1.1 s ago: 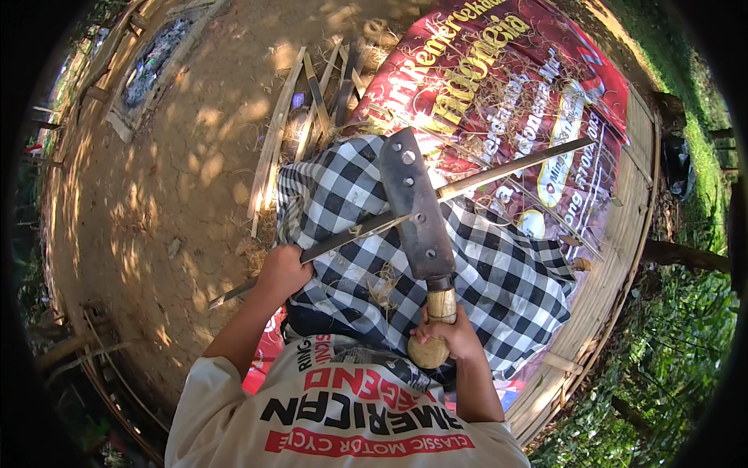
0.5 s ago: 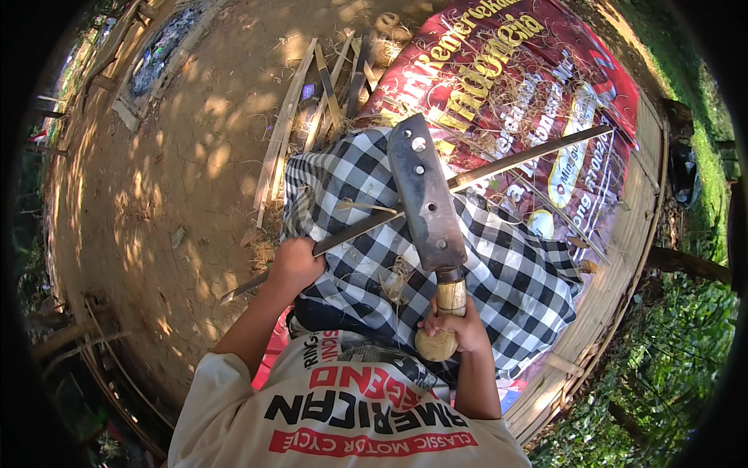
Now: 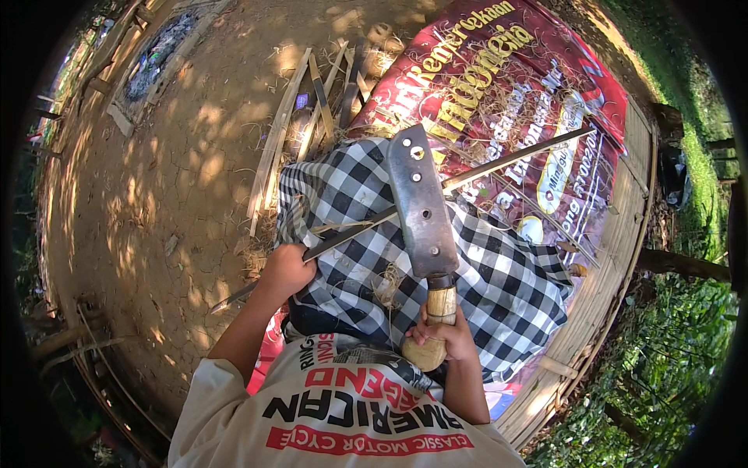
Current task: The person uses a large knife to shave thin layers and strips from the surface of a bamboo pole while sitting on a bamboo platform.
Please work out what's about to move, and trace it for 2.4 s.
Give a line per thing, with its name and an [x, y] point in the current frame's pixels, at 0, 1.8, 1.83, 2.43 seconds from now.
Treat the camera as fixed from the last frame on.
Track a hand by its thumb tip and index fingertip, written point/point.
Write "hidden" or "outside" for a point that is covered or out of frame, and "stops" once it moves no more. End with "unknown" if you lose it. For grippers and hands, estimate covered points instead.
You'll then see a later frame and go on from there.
large knife with wooden handle: [429, 239] [561, 302] [563, 306] [580, 301]
long bamboo strip: [403, 208] [387, 251] stops
left hand: [310, 255]/[304, 258] [442, 255]/[458, 257] [445, 257]/[459, 260] [261, 236]/[266, 196]
right hand: [429, 331]/[426, 314] [487, 335]/[505, 313] [490, 336]/[506, 317] [519, 322]/[532, 305]

